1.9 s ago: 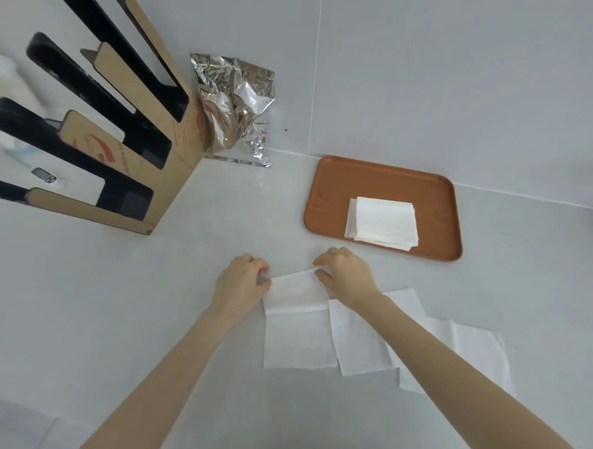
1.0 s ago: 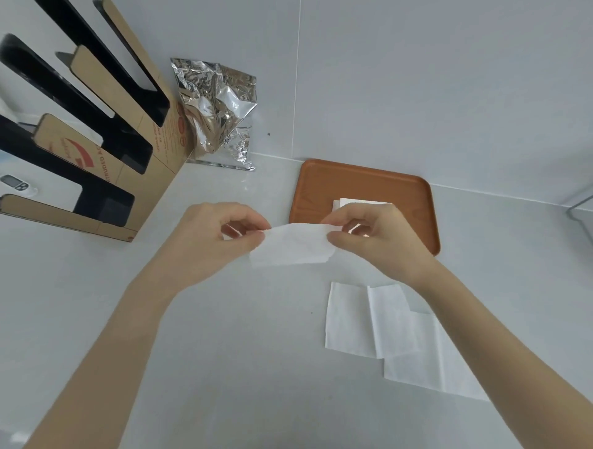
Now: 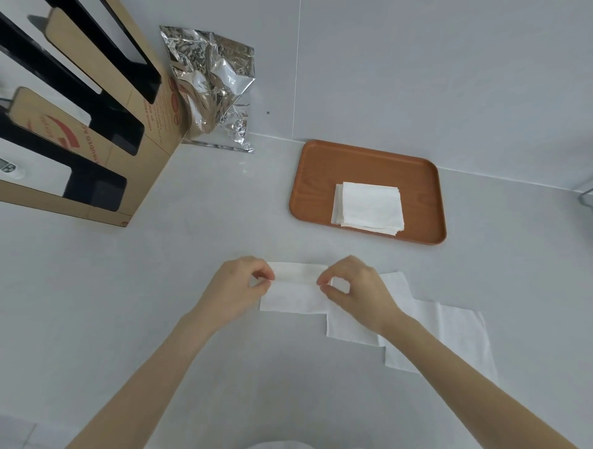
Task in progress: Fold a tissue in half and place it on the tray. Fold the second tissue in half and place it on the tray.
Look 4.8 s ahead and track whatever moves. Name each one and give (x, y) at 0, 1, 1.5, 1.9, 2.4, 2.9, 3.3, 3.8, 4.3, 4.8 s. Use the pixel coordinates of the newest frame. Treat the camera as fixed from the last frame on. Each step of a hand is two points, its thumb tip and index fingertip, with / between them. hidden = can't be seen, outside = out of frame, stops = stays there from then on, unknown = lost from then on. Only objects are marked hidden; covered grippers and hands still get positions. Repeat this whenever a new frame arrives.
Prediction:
white paper tissue: (295, 289) (300, 271) (383, 197) (372, 201) (381, 202) stops
white paper tissue: (366, 329) (366, 329) (366, 329) (366, 329) (366, 329) (375, 315) (378, 309) (378, 279) (363, 264) (348, 289)
left hand: (266, 281)/(272, 280) (272, 248)/(274, 249) (347, 176)/(354, 171) (344, 185)/(348, 182) (397, 206)/(401, 205) (402, 277)/(406, 274) (403, 273)/(406, 276) (373, 234)/(381, 231) (327, 276)/(333, 278) (316, 287)/(321, 286)
right hand: (324, 286)/(318, 285) (331, 252)/(329, 252) (417, 179)/(421, 166) (395, 193)/(394, 186) (420, 225)/(416, 227) (425, 326)/(424, 328) (433, 317)/(430, 321) (433, 255)/(425, 255) (400, 292)/(393, 290) (381, 294)/(372, 291)

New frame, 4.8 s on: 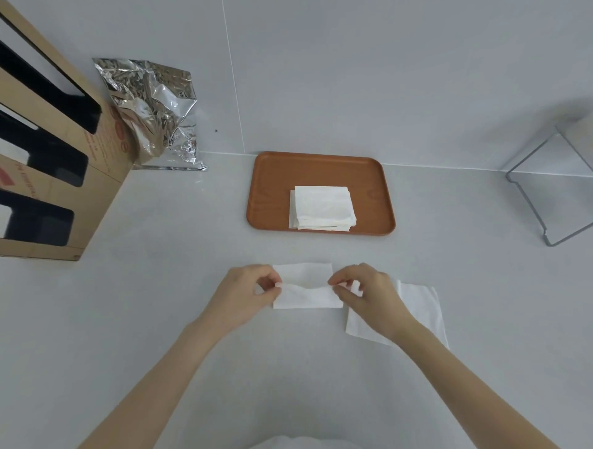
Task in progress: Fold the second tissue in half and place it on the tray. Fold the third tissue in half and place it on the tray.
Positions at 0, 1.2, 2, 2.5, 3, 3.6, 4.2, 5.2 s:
white paper tissue: (307, 287) (305, 284) (327, 200) stops
white paper tissue: (410, 309) (410, 309) (410, 309) (410, 309) (410, 309) (397, 321) (338, 262) (319, 273)
left hand: (276, 290)/(280, 288) (279, 302)/(277, 307) (302, 175)/(309, 179) (303, 186)/(304, 188) (342, 242)/(344, 240) (353, 317)/(352, 317) (307, 242)/(312, 235) (292, 255)/(295, 255)
right hand: (337, 287)/(328, 286) (334, 302)/(333, 309) (354, 175)/(349, 174) (345, 188)/(342, 188) (354, 237)/(350, 239) (362, 272)/(359, 274) (356, 225)/(348, 221) (347, 259)/(345, 261)

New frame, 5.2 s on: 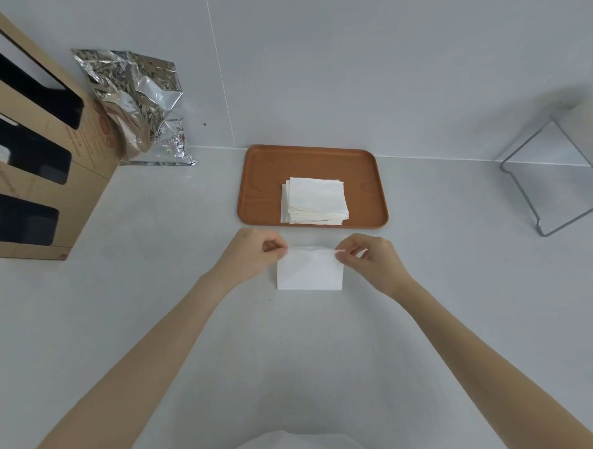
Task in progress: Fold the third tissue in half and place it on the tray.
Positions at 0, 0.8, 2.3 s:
white paper tissue: (309, 268) (305, 261) (319, 196)
left hand: (283, 250)/(286, 251) (279, 285)/(281, 283) (296, 177)/(297, 178)
right hand: (339, 254)/(336, 256) (333, 289)/(332, 286) (342, 175)/(336, 173)

